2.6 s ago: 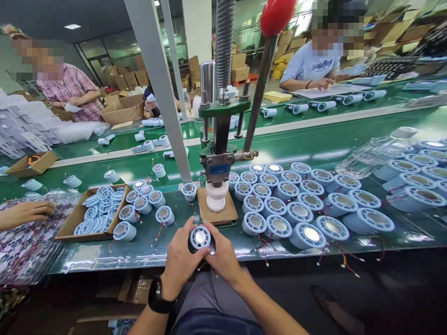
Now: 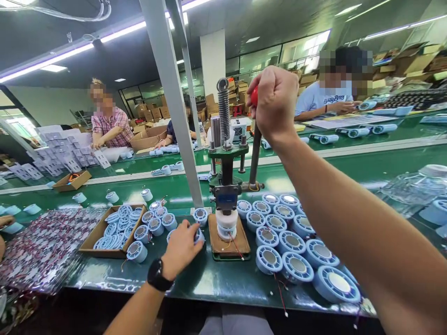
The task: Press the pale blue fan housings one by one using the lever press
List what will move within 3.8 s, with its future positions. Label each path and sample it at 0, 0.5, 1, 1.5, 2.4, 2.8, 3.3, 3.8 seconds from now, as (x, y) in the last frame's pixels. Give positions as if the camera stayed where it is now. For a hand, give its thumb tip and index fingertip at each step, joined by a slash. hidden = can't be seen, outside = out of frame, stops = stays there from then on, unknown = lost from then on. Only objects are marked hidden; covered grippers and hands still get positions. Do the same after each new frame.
pale blue fan housing: (226, 230) (226, 229) (229, 229) (189, 240) (192, 232) stops
pale blue fan housing: (197, 237) (167, 243) (167, 243) (167, 243) (202, 273) stops
pale blue fan housing: (172, 237) (150, 247) (155, 241) stops
pale blue slotted ring: hidden (223, 228) (227, 227) (186, 238) (191, 229) stops
pale blue slotted ring: hidden hidden hidden (166, 270) (176, 270) (189, 268) (205, 268) (205, 270)
left hand: (197, 236)/(198, 225) (160, 240)/(163, 226) (101, 229)/(103, 231) (157, 283)/(169, 271) (179, 280)/(171, 248) (190, 277)/(186, 247) (204, 277)/(197, 245) (206, 278)/(199, 252)
right hand: (261, 64)/(247, 95) (212, 227)/(241, 209) (217, 225)/(243, 212) (189, 245)/(183, 239) (201, 279)/(203, 284) (206, 278)/(205, 256) (210, 279)/(211, 247) (211, 281)/(201, 255)

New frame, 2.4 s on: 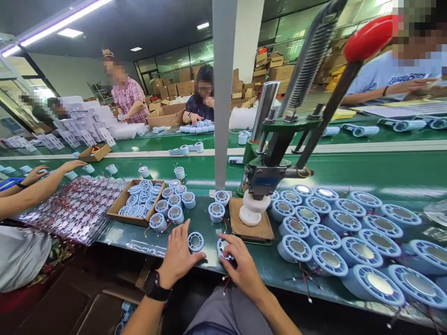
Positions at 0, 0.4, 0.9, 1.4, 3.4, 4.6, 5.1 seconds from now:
pale blue fan housing: (226, 248) (227, 248) (226, 248) (226, 248) (257, 212) (219, 211) (219, 211)
pale blue fan housing: (179, 172) (179, 172) (179, 172) (179, 172) (206, 171) (198, 241) (221, 243)
pale blue slotted ring: (196, 242) (211, 242) (225, 244) (225, 246) (256, 210) (219, 208) (219, 208)
left hand: (198, 251)/(191, 223) (211, 250)/(209, 223) (225, 252)/(220, 224) (227, 253)/(221, 230) (211, 168)/(208, 164) (139, 196)/(136, 197) (180, 231)/(181, 223)
right hand: (222, 254)/(224, 258) (226, 254)/(227, 234) (230, 255)/(235, 227) (230, 257)/(223, 233) (250, 209)/(274, 200) (195, 242)/(187, 230) (217, 250)/(210, 239)

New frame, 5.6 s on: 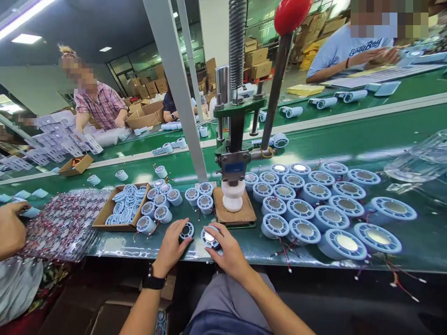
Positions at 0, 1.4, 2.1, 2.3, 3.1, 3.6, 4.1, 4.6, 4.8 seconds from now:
press lever with red knob: (277, 82) (271, 81) (297, 132) (308, 153) (267, 86) stops
pale blue fan housing: (211, 238) (214, 215) (236, 200) (234, 196) (224, 219) (201, 206) stops
pale blue fan housing: (161, 171) (161, 171) (161, 171) (161, 171) (176, 163) (188, 235) (195, 239) (215, 241) (216, 241)
pale blue slotted ring: (186, 231) (214, 211) hidden hidden (224, 217) (201, 204) stops
left hand: (190, 238)/(190, 219) (218, 224)/(214, 205) (239, 208)/(226, 179) (240, 210)/(229, 182) (179, 167)/(175, 163) (193, 238)/(185, 232) (118, 217)/(127, 211) (181, 236)/(190, 228) (190, 246)/(190, 228)
right hand: (210, 246)/(203, 228) (288, 36)/(280, 30) unknown

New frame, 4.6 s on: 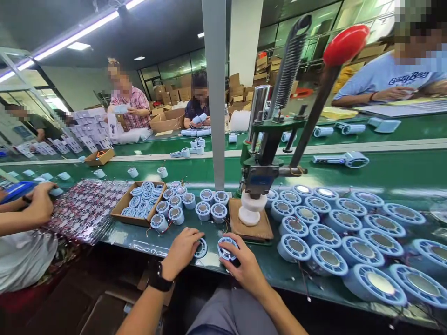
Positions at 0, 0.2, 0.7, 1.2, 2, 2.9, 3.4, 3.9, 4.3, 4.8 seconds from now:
pale blue fan housing: (228, 249) (229, 250) (229, 249) (221, 249) (227, 221) (252, 213) (234, 238) (214, 223) (213, 224) (205, 215)
pale blue fan housing: (162, 172) (162, 172) (162, 172) (162, 172) (162, 172) (162, 172) (162, 172) (183, 169) (191, 159) (186, 244)
pale blue slotted ring: (200, 248) (199, 247) (198, 240) (220, 246) (226, 218) (233, 228) (236, 234) (214, 222) (213, 223) (205, 212)
left hand: (192, 238)/(202, 233) (200, 250)/(202, 232) (200, 256)/(195, 224) (217, 257)/(214, 226) (230, 231)/(227, 213) (260, 223)/(240, 192) (238, 243)/(229, 222) (178, 177)/(182, 170) (193, 166)/(191, 159) (192, 256)/(194, 236)
right hand: (224, 256)/(218, 246) (225, 257)/(219, 245) (227, 257)/(221, 241) (223, 257)/(222, 233) (293, 148)/(293, 124) unknown

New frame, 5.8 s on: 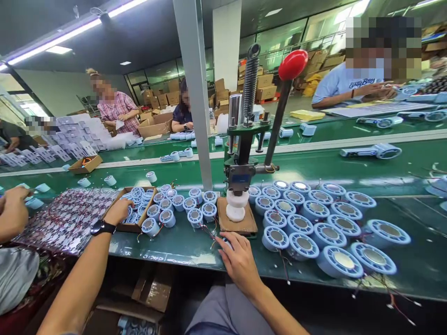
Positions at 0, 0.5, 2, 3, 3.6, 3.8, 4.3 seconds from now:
press lever with red knob: (279, 116) (279, 116) (279, 116) (304, 204) (277, 114) stops
pale blue fan housing: (228, 246) (236, 243) (214, 247) (235, 210) (183, 227) (180, 218) (183, 216)
pale blue fan housing: (151, 176) (151, 176) (151, 176) (151, 176) (151, 176) (151, 176) (176, 175)
pale blue slotted ring: (131, 207) (196, 246) (214, 245) hidden (184, 225) (181, 216) (183, 215)
left hand: (125, 210)/(132, 208) (192, 241)/(195, 236) (219, 254)/(214, 234) (242, 213)/(228, 188) (187, 233)/(180, 218) (182, 237)/(178, 218) (181, 169)/(180, 165)
right hand: (225, 247)/(216, 237) (230, 246)/(225, 243) (258, 169)/(253, 143) (326, 262)/(306, 252) (267, 144)/(258, 123) (187, 229)/(179, 220) (182, 227)/(179, 218)

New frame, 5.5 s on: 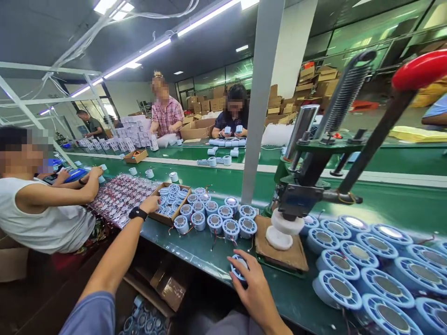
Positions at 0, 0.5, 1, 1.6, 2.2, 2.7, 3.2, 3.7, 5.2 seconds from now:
press lever with red knob: (377, 135) (377, 135) (377, 135) (377, 135) (377, 135) (374, 133) (403, 267) (373, 138) (370, 133)
pale blue fan housing: (239, 267) (269, 271) (276, 271) (267, 267) (265, 254) (284, 232) (281, 233) (281, 232) (228, 253)
pale blue slotted ring: hidden (198, 226) (231, 257) (255, 267) (256, 253) (265, 245) (273, 236) (280, 228) (222, 249)
left hand: (166, 194)/(161, 197) (192, 224)/(199, 224) (226, 266)/(231, 247) (252, 279)/(250, 245) (262, 267)/(258, 242) (290, 237)/(285, 218) (291, 243)/(279, 210) (290, 247)/(276, 217) (218, 242)/(218, 229)
right hand: (233, 268)/(227, 257) (257, 276)/(253, 264) (262, 282)/(258, 260) (254, 273)/(269, 257) (322, 231)/(317, 201) outside/(397, 100) outside/(437, 319) (414, 76)/(400, 46) (218, 264)/(220, 233)

